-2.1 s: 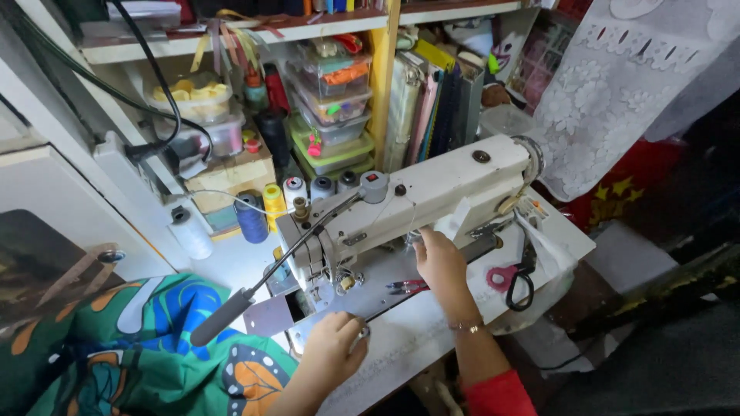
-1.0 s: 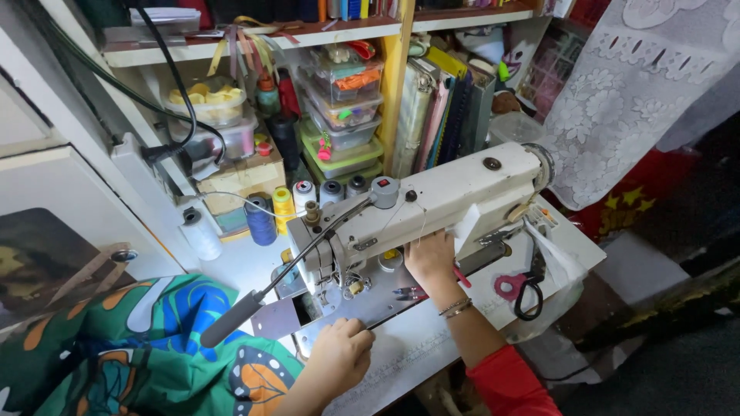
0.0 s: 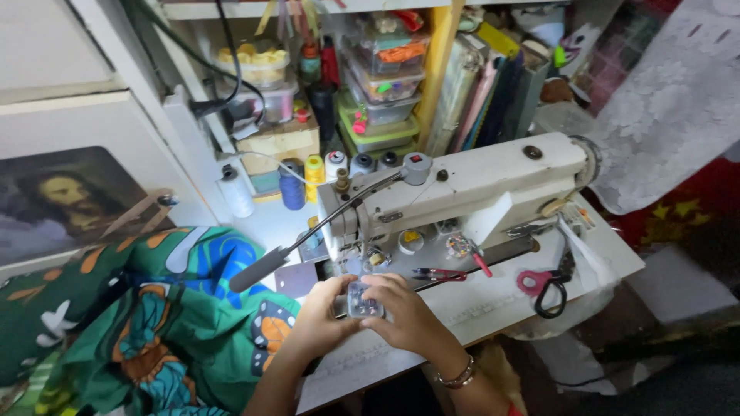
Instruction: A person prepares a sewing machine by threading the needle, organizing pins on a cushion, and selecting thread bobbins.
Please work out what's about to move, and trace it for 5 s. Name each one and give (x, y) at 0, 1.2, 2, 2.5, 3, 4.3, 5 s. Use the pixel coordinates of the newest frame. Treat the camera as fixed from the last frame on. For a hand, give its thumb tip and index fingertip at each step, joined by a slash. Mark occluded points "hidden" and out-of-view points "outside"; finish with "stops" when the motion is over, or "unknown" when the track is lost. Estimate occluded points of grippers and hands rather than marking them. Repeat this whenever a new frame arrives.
clear plastic box of colorful bobbins: (364, 300) (345, 338) (345, 338) (345, 338) (343, 341) (348, 340) (353, 336)
purple thread bobbin: hidden hidden hidden (381, 317) hidden (365, 327) (371, 327)
left hand: (369, 321)/(356, 280) (292, 290)/(258, 271) (287, 272)/(251, 265) (263, 341)/(241, 333) (347, 376)/(343, 321) (322, 344)/(329, 325) (346, 338)/(344, 341)
right hand: (363, 322)/(366, 303) (369, 324)/(368, 301) (374, 326)/(373, 298) (397, 308)/(396, 283) (385, 324)/(377, 311) (372, 332)/(361, 315) (379, 330)/(367, 319)

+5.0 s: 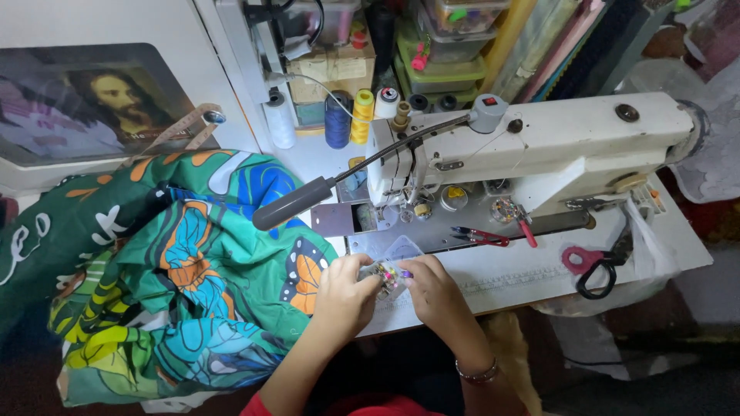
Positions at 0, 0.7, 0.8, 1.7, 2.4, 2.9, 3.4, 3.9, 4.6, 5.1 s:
clear plastic box of dark bobbins: (497, 187) (497, 187) (497, 187) (497, 187) (497, 187) (497, 187) (491, 190) (486, 193) (489, 220) (442, 289)
purple thread bobbin: (405, 274) (415, 275) (414, 276) (402, 280) (398, 278) (385, 286) hidden hidden hidden hidden
left hand: (378, 280)/(375, 283) (364, 272)/(364, 274) (351, 267)/(348, 267) (385, 282)/(390, 279) (394, 292)/(393, 291) (371, 312)/(368, 303) (389, 306)/(368, 270) (377, 306)/(363, 278) (388, 313)/(382, 288) (400, 292)/(384, 291)
right hand: (412, 278)/(401, 265) (420, 280)/(411, 270) (418, 283)/(412, 270) (405, 286)/(403, 281) (401, 285)/(398, 276) (386, 293)/(387, 286) (482, 197)/(500, 193) (472, 206)/(494, 190) (482, 234)/(498, 214) (439, 305)/(441, 281)

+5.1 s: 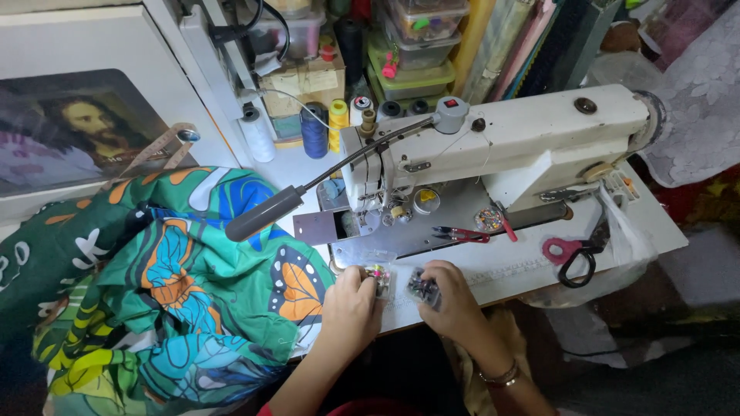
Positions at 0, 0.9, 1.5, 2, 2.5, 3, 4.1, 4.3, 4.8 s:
clear plastic box of dark bobbins: (423, 288) (416, 297) (417, 299) (408, 295) (404, 286) (404, 285) (413, 293) stops
left hand: (383, 293)/(368, 294) (381, 297)/(369, 292) (378, 287)/(370, 292) (381, 291)/(372, 294) (357, 297)/(369, 287) (368, 285)/(374, 277) (398, 292)/(390, 287) (395, 292)/(389, 286) (383, 287)/(375, 281)
right hand: (423, 304)/(423, 280) (413, 319)/(409, 289) (411, 318)/(408, 291) (397, 312)/(396, 296) (399, 311)/(387, 292) (404, 311)/(386, 293) (404, 304)/(396, 281) (409, 302)/(399, 281) (412, 305)/(401, 283)

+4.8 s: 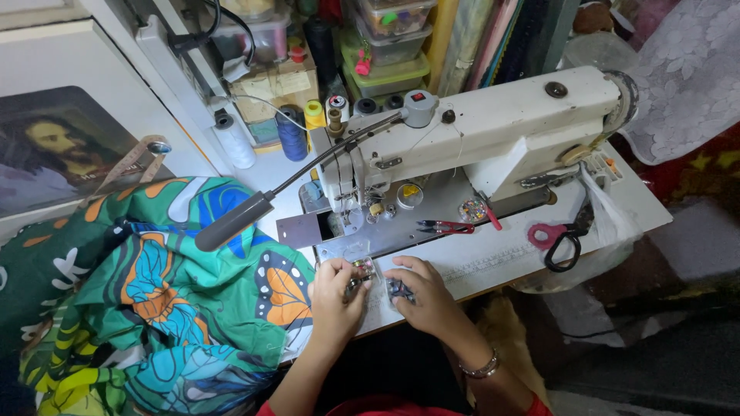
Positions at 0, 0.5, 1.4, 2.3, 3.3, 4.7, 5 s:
left hand: (367, 283)/(359, 278) (374, 285)/(368, 278) (404, 316)/(380, 278) (392, 314)/(390, 297) (372, 313)/(368, 289) (397, 309)/(389, 296) (402, 306)/(391, 294)
right hand: (398, 299)/(385, 278) (403, 300)/(390, 285) (401, 309)/(393, 282) (409, 268)/(405, 258) (413, 296)/(413, 294) (404, 293)/(402, 290) (407, 295)/(410, 294)

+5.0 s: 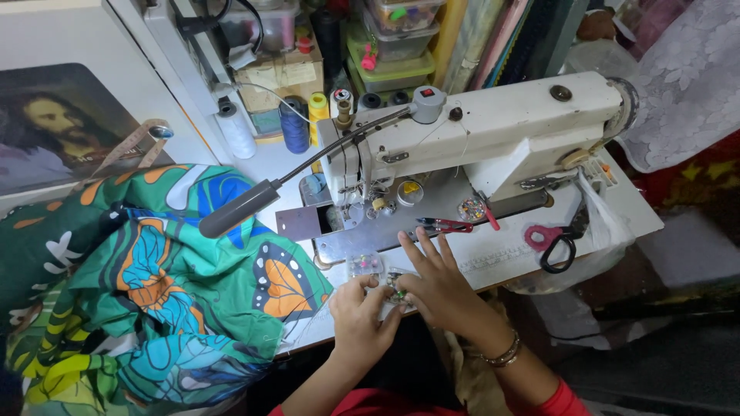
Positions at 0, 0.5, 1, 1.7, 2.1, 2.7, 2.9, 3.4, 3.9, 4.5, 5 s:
clear plastic box of colorful bobbins: (365, 268) (365, 268) (365, 268) (359, 280) (359, 274) (447, 177) (440, 179) (446, 181) (454, 184) stops
clear plastic box of dark bobbins: (399, 290) (400, 285) (397, 287) (363, 274) (361, 268) (447, 172) (440, 174) (447, 175) (455, 177) stops
green thread bobbin: (397, 296) (373, 285) (282, 285) (303, 288) (313, 290) (313, 274) (313, 268) (313, 255) (325, 250) (313, 249) (306, 248)
metal bobbin case: hidden hidden hidden hidden hidden hidden hidden hidden (380, 223) (341, 248) (319, 251)
left hand: (402, 304)/(391, 292) (376, 294)/(373, 289) (278, 285)/(276, 285) (319, 291)/(326, 282) (318, 294)/(325, 274) (323, 293)/(330, 281) (323, 287)/(321, 276) (320, 262)/(313, 241) (330, 263)/(326, 240) (311, 251)/(309, 241) (300, 253)/(291, 243)
right hand: (407, 294)/(410, 292) (402, 290)/(396, 274) (399, 313)/(392, 296) (366, 289)/(347, 262) (355, 297)/(344, 271) (440, 181)/(456, 151) (430, 181)/(454, 170) (433, 191)/(450, 179) (384, 231)/(377, 220) (346, 250)/(335, 245) (308, 256)/(308, 251)

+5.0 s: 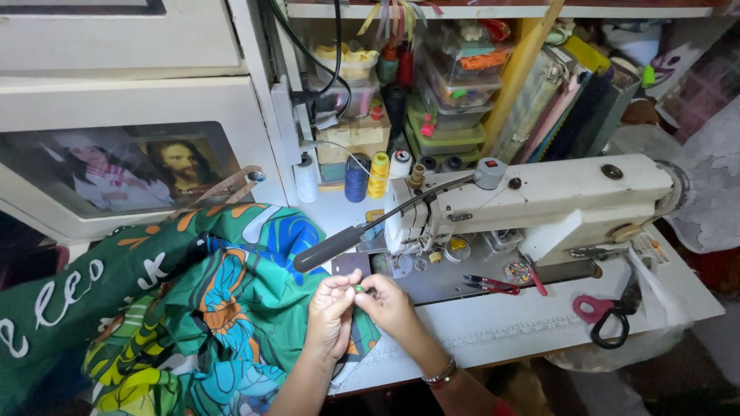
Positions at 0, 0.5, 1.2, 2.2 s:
green thread bobbin: (358, 288) (377, 282) (381, 301) hidden
metal bobbin case: (370, 292) (370, 294) (380, 304) (368, 293)
left hand: (353, 292)/(346, 282) (369, 303)/(371, 284) (373, 302)/(378, 296) (366, 294)/(375, 283)
right hand: (359, 296)/(360, 291) (381, 285)/(380, 286) (397, 294)/(389, 296) (386, 283)/(372, 278)

